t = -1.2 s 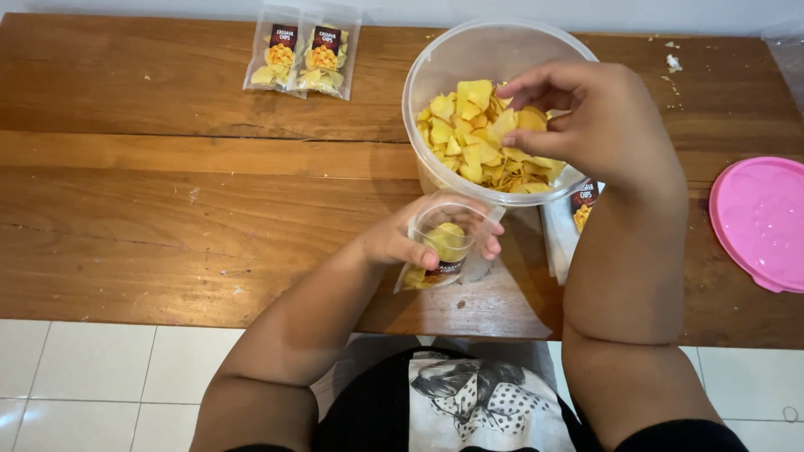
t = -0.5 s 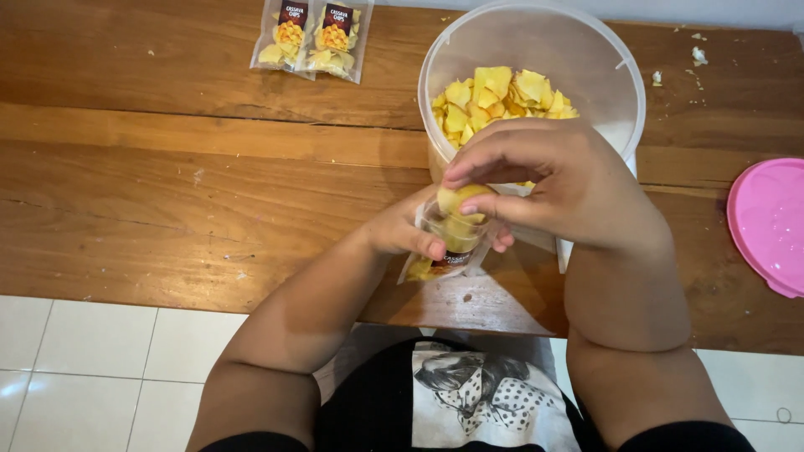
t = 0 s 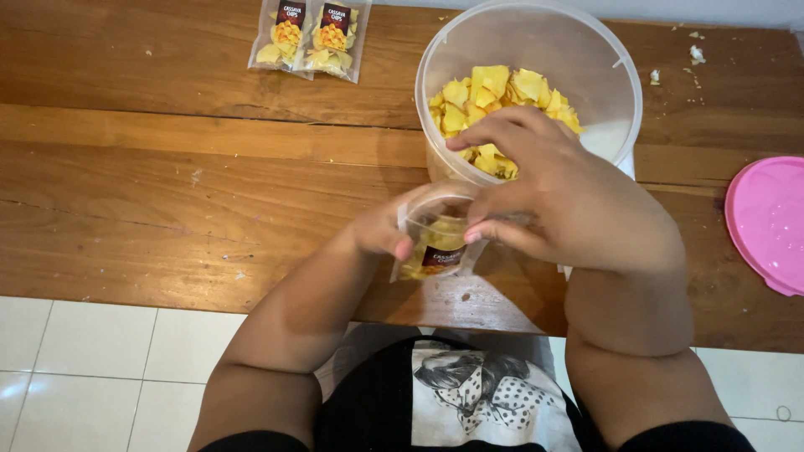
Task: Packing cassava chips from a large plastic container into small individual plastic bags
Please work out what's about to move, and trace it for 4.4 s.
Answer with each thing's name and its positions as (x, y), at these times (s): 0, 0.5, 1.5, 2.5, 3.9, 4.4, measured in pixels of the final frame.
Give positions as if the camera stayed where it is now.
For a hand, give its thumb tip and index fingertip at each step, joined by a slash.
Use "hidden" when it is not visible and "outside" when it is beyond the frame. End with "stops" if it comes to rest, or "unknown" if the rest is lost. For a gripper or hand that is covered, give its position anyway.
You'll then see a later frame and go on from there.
clear cassava chips bag with dark label: (438, 249) (455, 236) (450, 230) (449, 231) (416, 222) (303, 105)
left hand: (407, 252)/(481, 195) (432, 267)/(498, 190) (446, 185)/(444, 186) (434, 175)/(434, 184) (380, 162)/(393, 173) (220, 34)/(250, 35)
right hand: (468, 234)/(470, 236) (499, 219)/(482, 199) (454, 186)/(461, 187) (462, 188)/(488, 192) (470, 178)/(496, 170) (322, 133)/(333, 103)

